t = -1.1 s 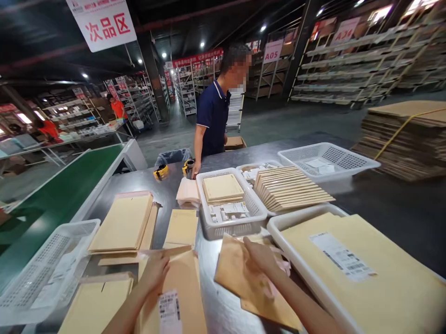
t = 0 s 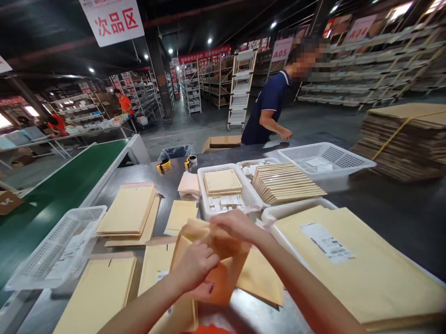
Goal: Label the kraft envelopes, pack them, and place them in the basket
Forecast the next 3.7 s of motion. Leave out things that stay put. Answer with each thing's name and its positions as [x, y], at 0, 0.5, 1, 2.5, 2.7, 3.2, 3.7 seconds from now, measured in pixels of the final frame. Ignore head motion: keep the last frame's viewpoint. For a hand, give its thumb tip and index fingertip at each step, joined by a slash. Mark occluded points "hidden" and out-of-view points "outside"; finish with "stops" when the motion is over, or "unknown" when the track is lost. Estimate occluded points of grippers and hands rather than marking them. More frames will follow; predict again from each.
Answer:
labeled kraft envelope: [206, 267] [190, 240] [193, 262] [188, 269] [178, 279] [175, 256] [190, 276]
left hand: [214, 256]/[212, 262] [194, 253]/[193, 259] [166, 235]/[171, 240] [139, 248]/[144, 240] [122, 255]/[130, 249] [126, 241]/[127, 235] [126, 241]/[131, 249]
right hand: [221, 229]/[214, 230] [230, 245]/[228, 222] [232, 217]/[235, 212] [240, 230]/[230, 233] [253, 227]/[241, 230] [235, 241]/[226, 218] [253, 237]/[236, 240]

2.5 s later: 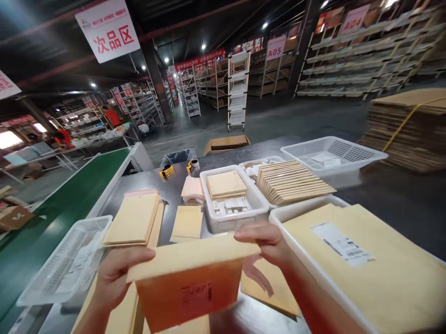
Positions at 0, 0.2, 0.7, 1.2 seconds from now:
labeled kraft envelope: [192, 281] [181, 293] [177, 268] [192, 290]
left hand: [141, 261]/[147, 251] [123, 269]/[132, 262] [127, 254]/[128, 248] [126, 255]/[132, 262]
right hand: [243, 237]/[234, 240] [256, 233]/[245, 237] [238, 249]/[227, 225] [256, 244]/[238, 248]

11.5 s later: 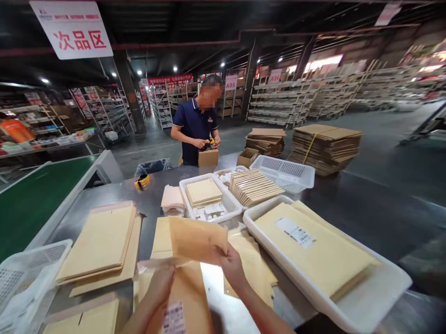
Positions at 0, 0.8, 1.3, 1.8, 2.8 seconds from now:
labeled kraft envelope: hidden [188, 297] [191, 289] [195, 288] [165, 314]
small kraft padded pouch: [199, 240] [207, 248] [202, 263] hidden hidden
right hand: [216, 246]/[209, 242] [234, 248]/[225, 237] [218, 266]/[213, 236] [229, 259]/[227, 259] unknown

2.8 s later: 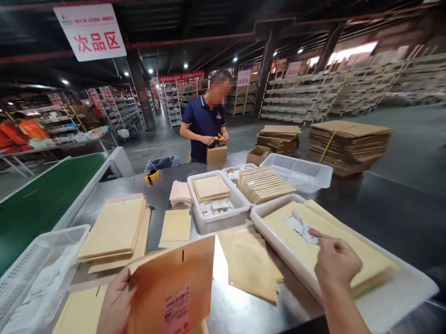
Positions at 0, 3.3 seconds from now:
labeled kraft envelope: [173, 289] [320, 236]
small kraft padded pouch: [247, 260] [241, 248]
left hand: [148, 271]/[149, 254] [172, 258]/[175, 259]

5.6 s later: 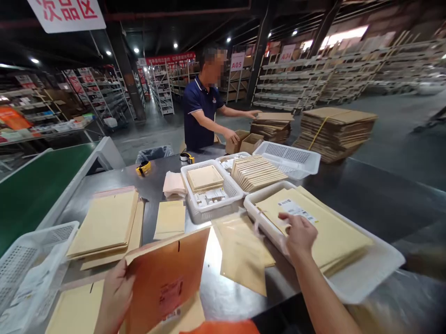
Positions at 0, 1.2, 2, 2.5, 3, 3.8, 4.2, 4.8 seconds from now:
labeled kraft envelope: [167, 281] [184, 264] [214, 250] [314, 222] stops
labeled kraft envelope: [178, 317] [178, 317] [178, 317] [178, 317] [183, 248] [204, 257] [192, 232] [207, 247]
small kraft padded pouch: [243, 263] [243, 263] [243, 263] [243, 263] [237, 252] [207, 235] hidden hidden
left hand: [141, 264]/[149, 251] [150, 258]/[138, 277] [176, 254]/[172, 235] [160, 270]/[163, 250] [165, 250]/[167, 255] [198, 252]/[200, 258] [172, 244]/[169, 240] [180, 250]/[189, 245]
right hand: [280, 212]/[277, 218] [225, 222]/[225, 213] [239, 244]/[240, 245] [275, 217]/[282, 217] [236, 228]/[240, 232] [213, 222]/[208, 212] [225, 232]/[226, 234] [199, 239]/[199, 245]

